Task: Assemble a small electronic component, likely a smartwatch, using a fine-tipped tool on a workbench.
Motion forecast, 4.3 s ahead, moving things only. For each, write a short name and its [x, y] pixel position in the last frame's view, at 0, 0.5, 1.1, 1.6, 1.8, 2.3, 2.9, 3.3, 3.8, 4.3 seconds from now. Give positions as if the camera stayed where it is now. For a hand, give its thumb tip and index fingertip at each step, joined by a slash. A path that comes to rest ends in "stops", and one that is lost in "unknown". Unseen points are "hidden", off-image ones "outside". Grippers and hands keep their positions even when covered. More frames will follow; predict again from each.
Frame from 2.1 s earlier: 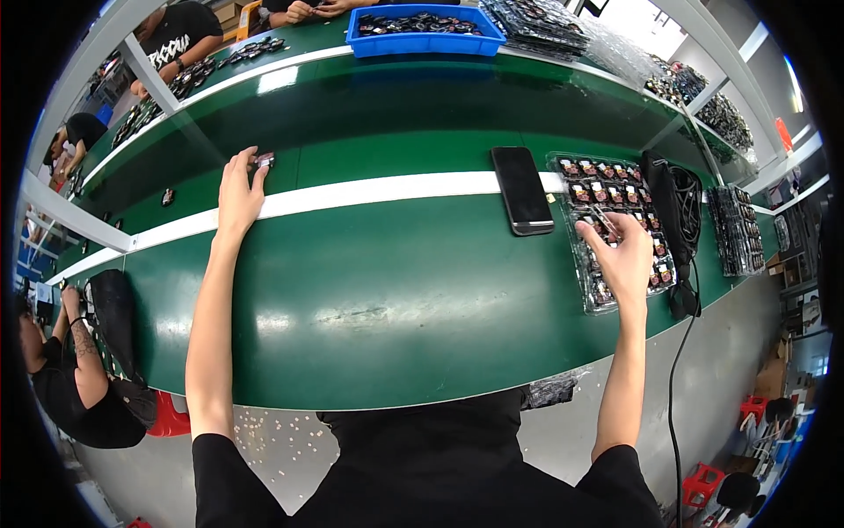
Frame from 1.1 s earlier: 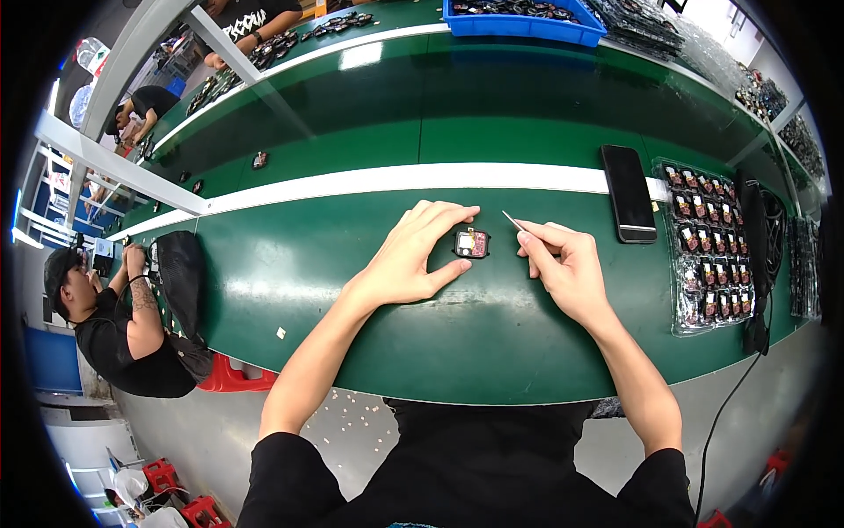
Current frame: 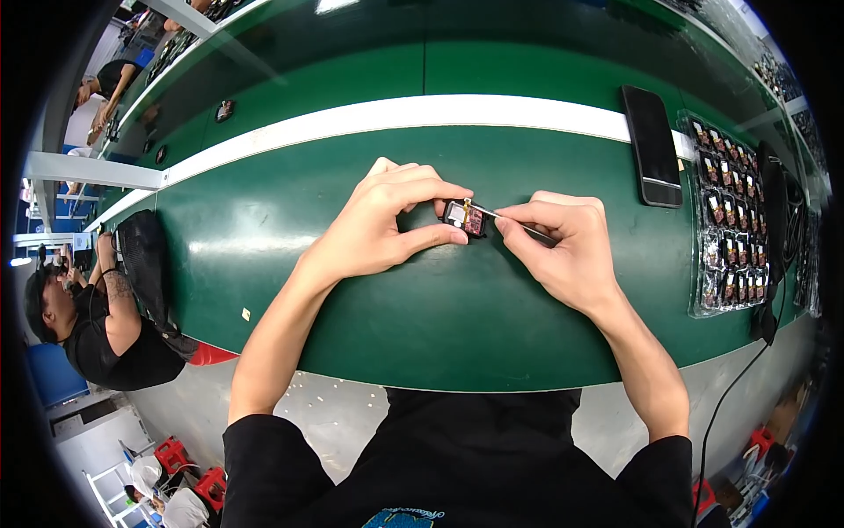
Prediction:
metal tweezers: [512, 223] [517, 225] [508, 224] [508, 229] [507, 229] [507, 231] [510, 233] [506, 194] [503, 216] [491, 228]
open black smartwatch case: [464, 218] [464, 215] [458, 220] [456, 224] [457, 225] [456, 226] [457, 226] [460, 225] [459, 225] [476, 239]
right hand: [508, 226]/[500, 213] [508, 227]/[502, 206] [505, 228]/[498, 216] [506, 230]/[499, 222] [505, 232]/[499, 224] [504, 234]/[498, 225] [504, 235]/[496, 224] [513, 213]/[508, 197] [489, 232]/[493, 201] [478, 255]/[491, 218]

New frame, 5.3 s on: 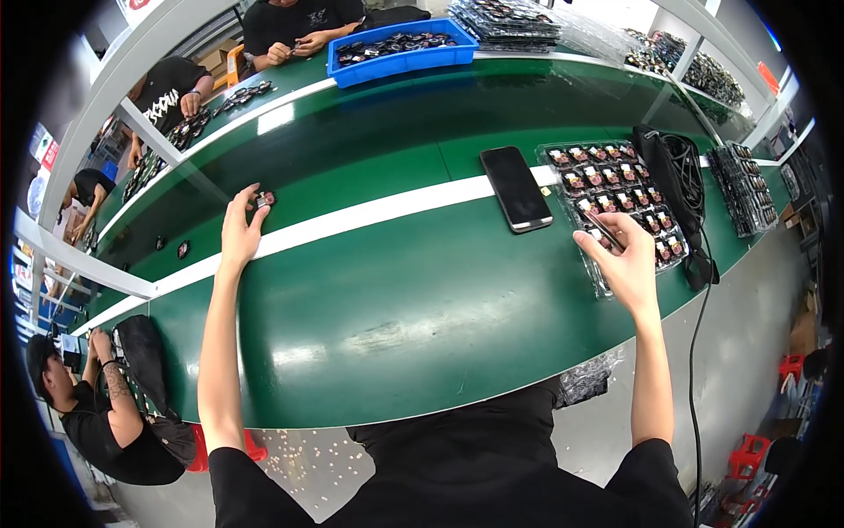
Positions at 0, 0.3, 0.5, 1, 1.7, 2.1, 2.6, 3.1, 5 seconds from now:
metal tweezers: [603, 231] [464, 238] [412, 243] [416, 255] [422, 281] [419, 282] [420, 283] [416, 285] [417, 292]
open black smartwatch case: [586, 271] [630, 262] stops
open black smartwatch case: [264, 199] [358, 252] [372, 276] [364, 274] [370, 282] [372, 283] [374, 282] [371, 288] [378, 294]
left hand: [268, 209]/[260, 183] [355, 265]/[353, 232] [381, 299]/[379, 259] [381, 300]/[378, 261] [385, 314]/[385, 277] [383, 310]/[384, 278] [383, 308]/[384, 275] [377, 312]/[383, 280] [377, 313]/[380, 287]
right hand: [579, 238]/[596, 225] [465, 248]/[464, 246] [420, 250]/[419, 248] [420, 264]/[415, 251] [422, 282]/[416, 278] [419, 285]/[413, 281] [420, 288]/[413, 276] [417, 288]/[409, 278] [416, 294]/[410, 289]

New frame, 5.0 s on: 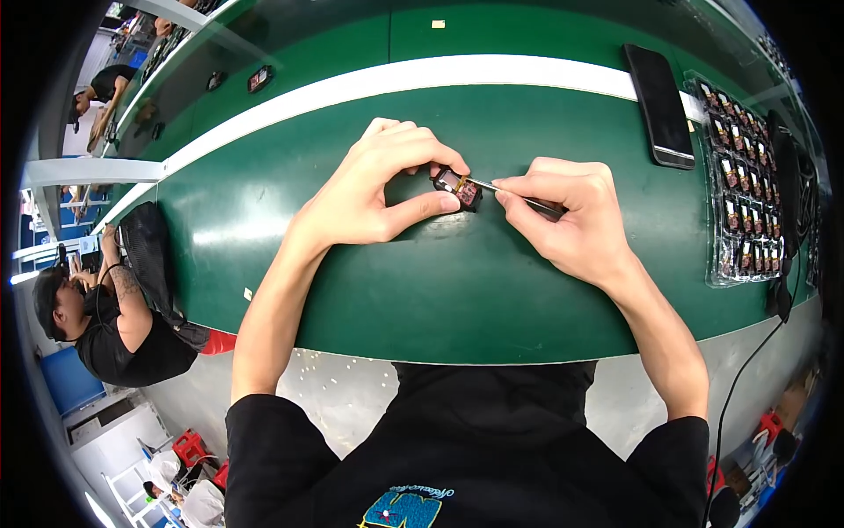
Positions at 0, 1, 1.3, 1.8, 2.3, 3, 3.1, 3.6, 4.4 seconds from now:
metal tweezers: [512, 195] [501, 193] [501, 194] [721, 267] [717, 320] hidden hidden hidden hidden
open black smartwatch case: [458, 189] [474, 194] [486, 206] [706, 246] [725, 257] stops
open black smartwatch case: [260, 79] [260, 79] [260, 79] [276, 69] [286, 62] [400, 146] [380, 158] [409, 156] [436, 145]
left hand: [445, 211]/[458, 175] [445, 223]/[478, 159] [442, 213]/[475, 165] [331, 65]/[317, 32] [290, 60]/[285, 43] [400, 156]/[404, 118] [411, 163]/[414, 120] [419, 172]/[417, 128] [434, 173]/[430, 118]
right hand: [509, 198]/[502, 189] [481, 218]/[486, 173] [490, 230]/[506, 185] [693, 260]/[721, 249] [696, 305]/[707, 329] [611, 305]/[610, 310] [611, 264]/[611, 268] [574, 230]/[575, 232] [680, 431]/[676, 438]

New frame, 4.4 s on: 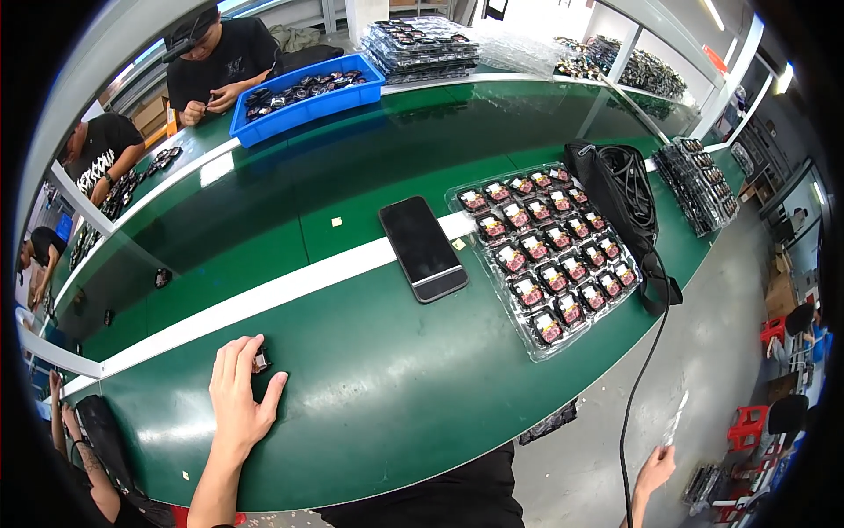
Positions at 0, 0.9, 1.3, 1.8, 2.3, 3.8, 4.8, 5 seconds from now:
metal tweezers: hidden hidden hidden hidden hidden [713, 379] [602, 189] [621, 194]
clear plastic compartment tray: [677, 420] [525, 215] [533, 237] [545, 248] [547, 262] [538, 263] [546, 258] [554, 258]
right hand: [658, 446]/[659, 453] [550, 316]/[559, 306] [593, 344]/[592, 336] [622, 314]/[626, 300] [623, 312]/[625, 289] [694, 363]/[696, 393] [604, 198]/[613, 181] [616, 198]/[626, 183]

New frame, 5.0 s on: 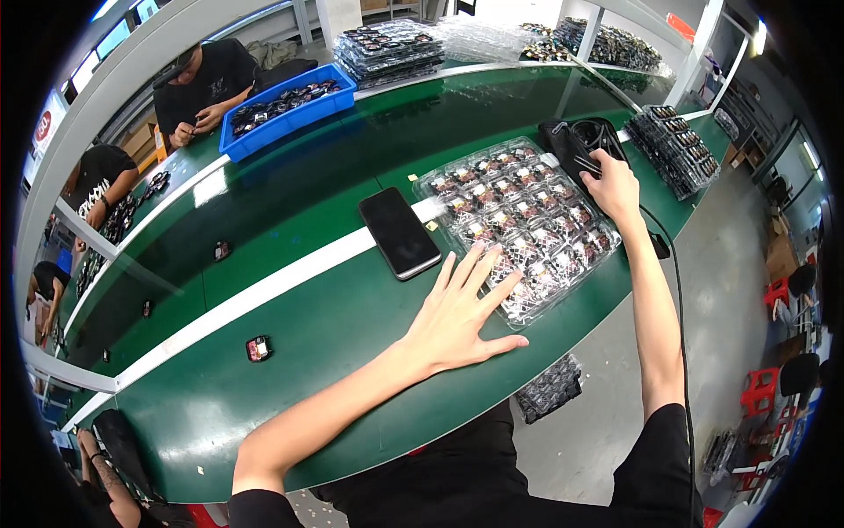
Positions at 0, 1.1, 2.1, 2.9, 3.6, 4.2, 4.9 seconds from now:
metal tweezers: [588, 165] [553, 184] [348, 303] [335, 303] [344, 351] stops
open black smartwatch case: [259, 348] [259, 348] [259, 348] [274, 346] [307, 368] stops
left hand: [521, 342]/[517, 272] [391, 276]/[385, 216] [245, 335]/[236, 310] [288, 367]/[273, 329] [320, 391]/[311, 351] stops
right hand: [583, 169]/[592, 154] [534, 181]/[555, 166] [332, 312]/[339, 308] [343, 313]/[339, 307] [343, 353]/[339, 350] stops

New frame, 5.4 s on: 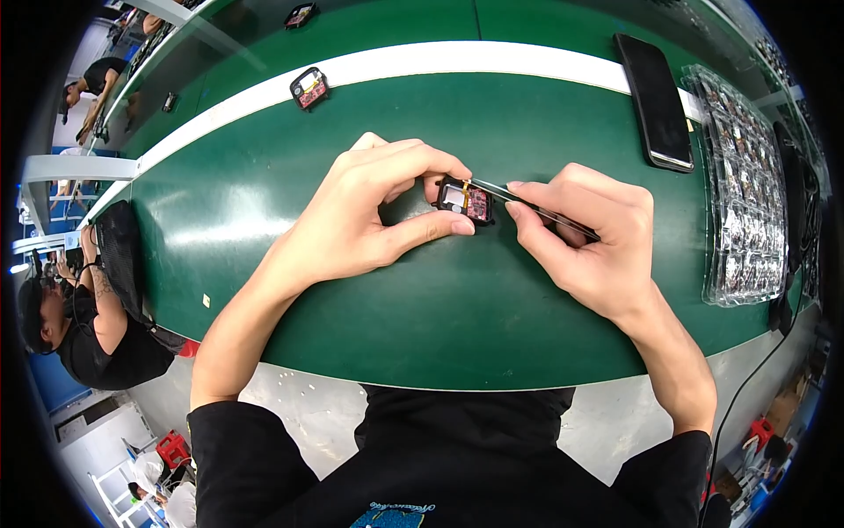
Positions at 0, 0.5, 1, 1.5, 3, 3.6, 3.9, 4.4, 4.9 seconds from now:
metal tweezers: [533, 207] [523, 210] [519, 211] [521, 214] [490, 212] [733, 154] [774, 191] [781, 195] [529, 136]
open black smartwatch case: [464, 201] [461, 206] [460, 213] [460, 215] [469, 220] [720, 145] [764, 178] hidden hidden
open black smartwatch case: [301, 15] [301, 15] [301, 15] [301, 15] [301, 15] [301, 15] outside [502, 53] [477, 214]
left hand: [454, 234]/[467, 172] [443, 236]/[460, 179] [442, 245]/[467, 190] [446, 247]/[464, 196] [454, 267]/[475, 185] [417, 105]/[427, 58] [409, 8]/outside [472, 86]/[487, 33] [468, 236]/[487, 149]
right hand: [524, 211]/[518, 191] [518, 211]/[512, 193] [521, 214]/[518, 206] [519, 215]/[515, 208] [481, 248]/[479, 192] [709, 168]/[736, 146] [758, 179]/[769, 187] [769, 177]/[767, 170] [535, 164]/[527, 152]

